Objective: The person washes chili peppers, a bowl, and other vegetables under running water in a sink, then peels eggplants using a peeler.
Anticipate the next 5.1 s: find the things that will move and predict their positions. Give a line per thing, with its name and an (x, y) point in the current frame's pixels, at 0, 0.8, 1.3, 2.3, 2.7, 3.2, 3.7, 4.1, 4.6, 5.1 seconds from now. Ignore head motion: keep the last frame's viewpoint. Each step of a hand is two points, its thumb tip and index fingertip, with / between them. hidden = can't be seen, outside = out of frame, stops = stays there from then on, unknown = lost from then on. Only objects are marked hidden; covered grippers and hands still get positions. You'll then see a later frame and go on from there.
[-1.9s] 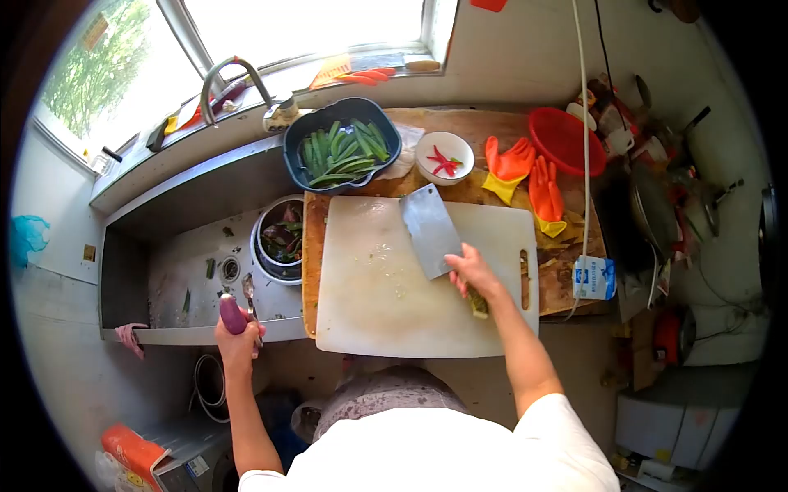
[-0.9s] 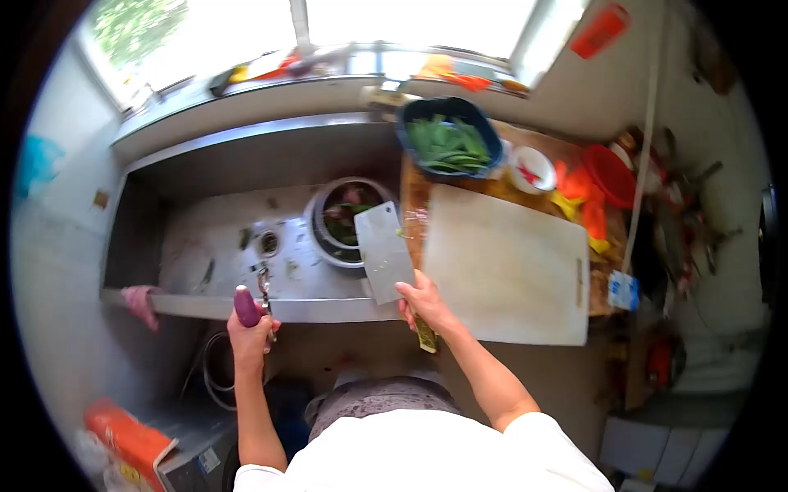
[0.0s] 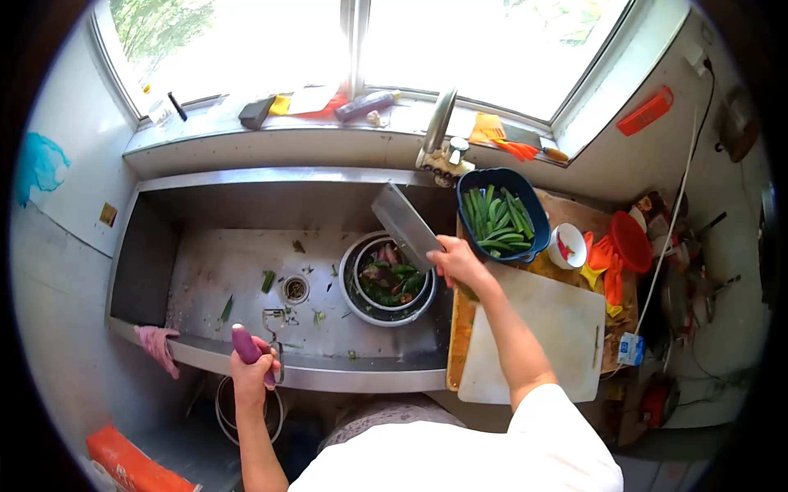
steel cleaver with greenish handle: (415, 234) (453, 150) (437, 180) (408, 237) (485, 307) (590, 344) (562, 330) (444, 334) (590, 381) (545, 397)
small slender eggplant: (248, 348) (290, 301) (272, 327) (272, 353) (313, 365) (339, 388) (379, 387) (343, 403) (381, 379) (369, 386)
metal vegetable peeler: (276, 348) (310, 309) (295, 331) (297, 343) (338, 361) (357, 387) (396, 386) (364, 396) (400, 380) (389, 384)
left hand: (270, 357)/(262, 346) (311, 316)/(302, 304) (295, 338)/(287, 328) (295, 364)/(288, 353) (333, 379)/(327, 368) (355, 402)/(351, 391) (393, 400)/(389, 390) (363, 415)/(357, 405) (397, 394)/(392, 383) (384, 400)/(380, 390)
right hand: (430, 254)/(432, 255) (474, 156)/(479, 158) (458, 192)/(460, 191) (432, 252)/(425, 238) (491, 336)/(491, 315) (585, 349)/(584, 348) (558, 341)/(560, 340) (453, 351)/(452, 338) (586, 391)/(585, 389) (539, 411)/(543, 409)

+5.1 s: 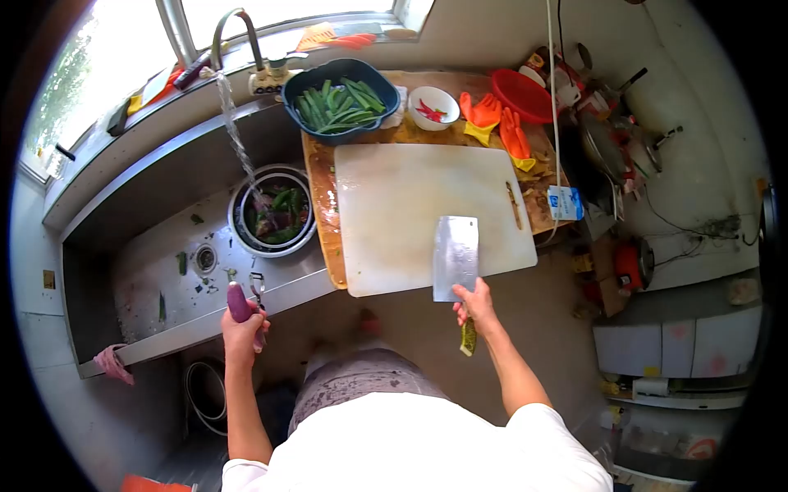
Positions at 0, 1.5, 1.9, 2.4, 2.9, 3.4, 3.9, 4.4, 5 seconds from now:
steel cleaver with greenish handle: (457, 269) (307, 219) (442, 185) (442, 193) (416, 188) (360, 212) (341, 238) (507, 247) (320, 259)
small slender eggplant: (239, 305) (200, 337) (223, 322) (215, 335) (218, 331) (207, 332) (218, 327) (226, 318) (214, 317)
metal vegetable peeler: (259, 296) (214, 320) (239, 310) (229, 319) (235, 315) (224, 319) (235, 317) (245, 314) (233, 303)
left hand: (260, 316)/(253, 306) (223, 340)/(213, 332) (244, 328)/(235, 320) (237, 341)/(228, 333) (241, 336)/(232, 328) (231, 338)/(221, 330) (240, 334)/(231, 325) (248, 325)/(239, 317) (237, 322)/(229, 314)
right hand: (456, 287)/(462, 284) (324, 235)/(327, 227) (441, 194)/(443, 196) (434, 204)/(436, 205) (413, 199)/(415, 200) (362, 224)/(367, 220) (347, 252)/(350, 243) (500, 260)/(505, 259) (328, 280)/(333, 271)

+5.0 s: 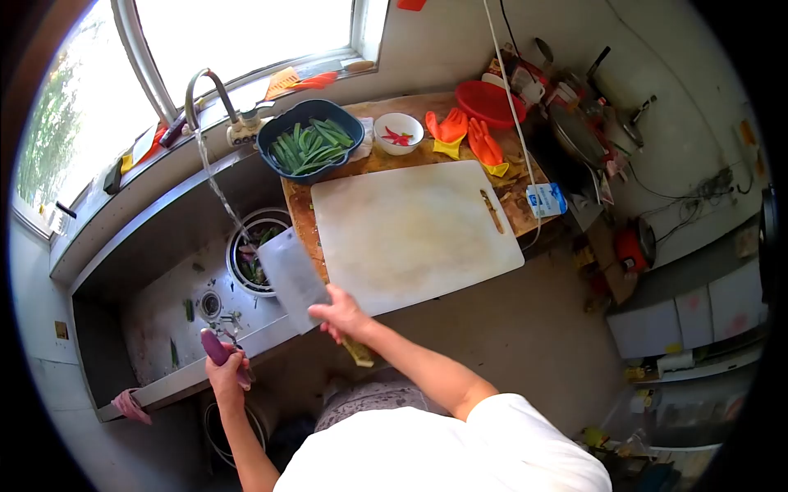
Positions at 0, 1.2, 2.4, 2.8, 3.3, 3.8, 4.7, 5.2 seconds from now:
steel cleaver with greenish handle: (300, 288) (242, 234) (244, 198) (262, 211) (381, 222) (392, 215) stops
small slender eggplant: (217, 351) (176, 320) (175, 243) (193, 216) (230, 183) (231, 202) (225, 203) (214, 279)
metal vegetable peeler: (233, 337) (188, 309) (187, 230) (204, 209) (244, 178) (241, 212) (260, 131) (259, 108)
left hand: (238, 354)/(230, 347) (195, 320)/(187, 317) (186, 239)/(186, 235) (204, 213)/(205, 211) (242, 178)/(241, 176) (241, 194)/(241, 200) (221, 188)/(228, 192) (207, 260)/(221, 266)
right hand: (314, 308)/(319, 299) (236, 245)/(237, 238) (229, 201)/(229, 197) (254, 219)/(246, 206) (377, 235)/(369, 221) (250, 196)/(239, 182) (258, 139)/(253, 134) (266, 115)/(264, 106)

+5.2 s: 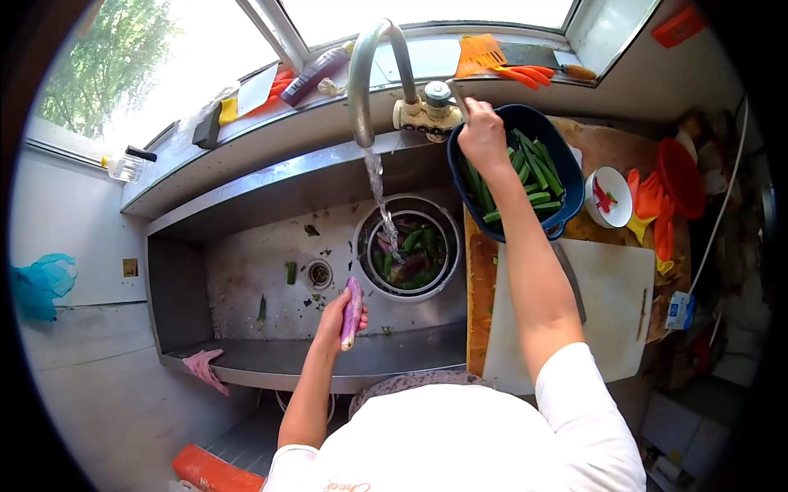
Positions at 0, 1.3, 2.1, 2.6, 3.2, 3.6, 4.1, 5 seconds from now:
small slender eggplant: (351, 312) (272, 346) (284, 334) (274, 327) (257, 332) (268, 340) (251, 341) (268, 338)
metal vegetable peeler: (462, 105) (280, 309) (273, 313) (256, 323) (256, 287) (264, 286) (255, 313) (259, 293)
left hand: (346, 288)/(361, 294) (265, 326)/(272, 305) (272, 302)/(289, 310) (263, 294)/(277, 299) (245, 307)/(254, 306) (254, 311)/(265, 315) (230, 314)/(242, 307) (251, 306)/(268, 306)
right hand: (472, 121)/(468, 102) (265, 308)/(271, 296) (253, 315)/(270, 304) (244, 318)/(249, 307) (243, 296)/(252, 282) (254, 295)/(258, 282) (251, 331)/(258, 317) (249, 300)/(252, 289)

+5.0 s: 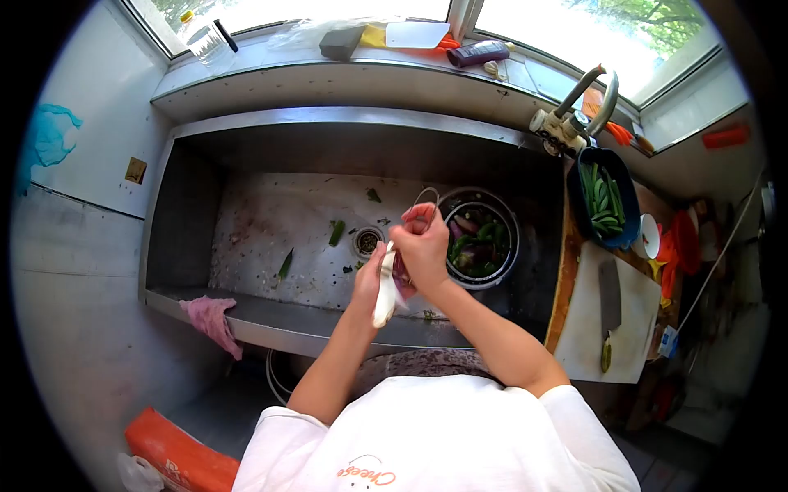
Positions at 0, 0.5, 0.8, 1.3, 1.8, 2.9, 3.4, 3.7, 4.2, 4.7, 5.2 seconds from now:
small slender eggplant: (388, 285) (364, 277) (374, 282) (380, 290) (391, 297) (387, 296) (386, 299) (392, 295) (373, 273) (397, 282) (394, 273)
metal vegetable peeler: (417, 224) (399, 252) (406, 252) (440, 223) (452, 221) (410, 245) (413, 246) (443, 211) (435, 227) (445, 231) (460, 228)
left hand: (376, 241)/(401, 246) (353, 239)/(378, 244) (365, 242)/(381, 247) (371, 250)/(394, 254) (383, 252)/(415, 264) (384, 258)/(405, 268) (386, 258)/(405, 268) (387, 256)/(404, 265) (357, 244)/(376, 238) (379, 249)/(399, 271) (390, 245)/(415, 249)
right hand: (395, 230)/(409, 217) (370, 249)/(386, 242) (385, 238)/(400, 232) (424, 204)/(439, 203) (435, 197)/(449, 197) (395, 234)/(410, 230) (397, 232)/(411, 226) (420, 202)/(435, 198) (423, 219)/(434, 214) (428, 241)/(434, 229) (442, 217)/(453, 219)

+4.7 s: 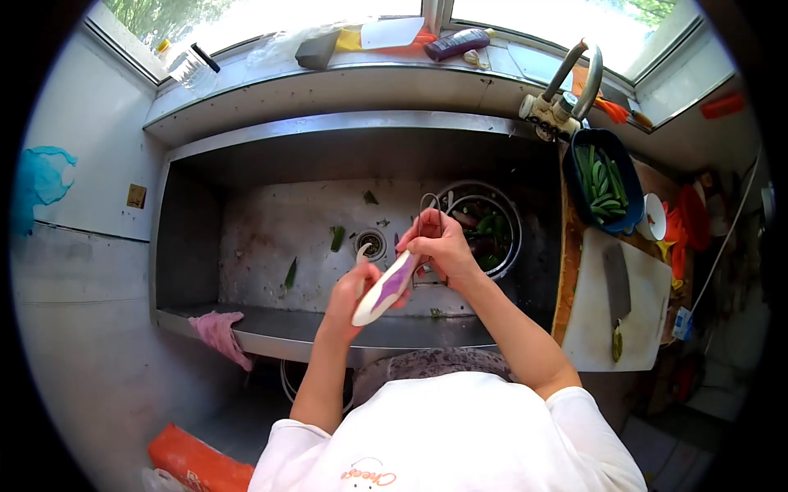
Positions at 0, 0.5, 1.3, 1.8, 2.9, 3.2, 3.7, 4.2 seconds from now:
small slender eggplant: (384, 289) (382, 280) (384, 287) (388, 293) (386, 317) (387, 325) (428, 290) (613, 276)
metal vegetable peeler: (428, 234) (444, 229) (429, 227) (415, 235) (438, 232) (425, 256) (465, 290) (613, 306)
left hand: (365, 257)/(386, 278) (376, 251)/(402, 253) (375, 260)/(398, 261) (385, 258)/(401, 270) (380, 281)/(405, 288) (383, 287)/(407, 290) (417, 259)/(433, 274) (441, 269)/(437, 267)
right hand: (411, 245)/(417, 233) (424, 220)/(436, 221) (407, 216)/(421, 215) (397, 226)/(411, 223) (419, 213)/(432, 212) (401, 246)/(414, 244) (464, 293)/(471, 290) (608, 301)/(614, 298)

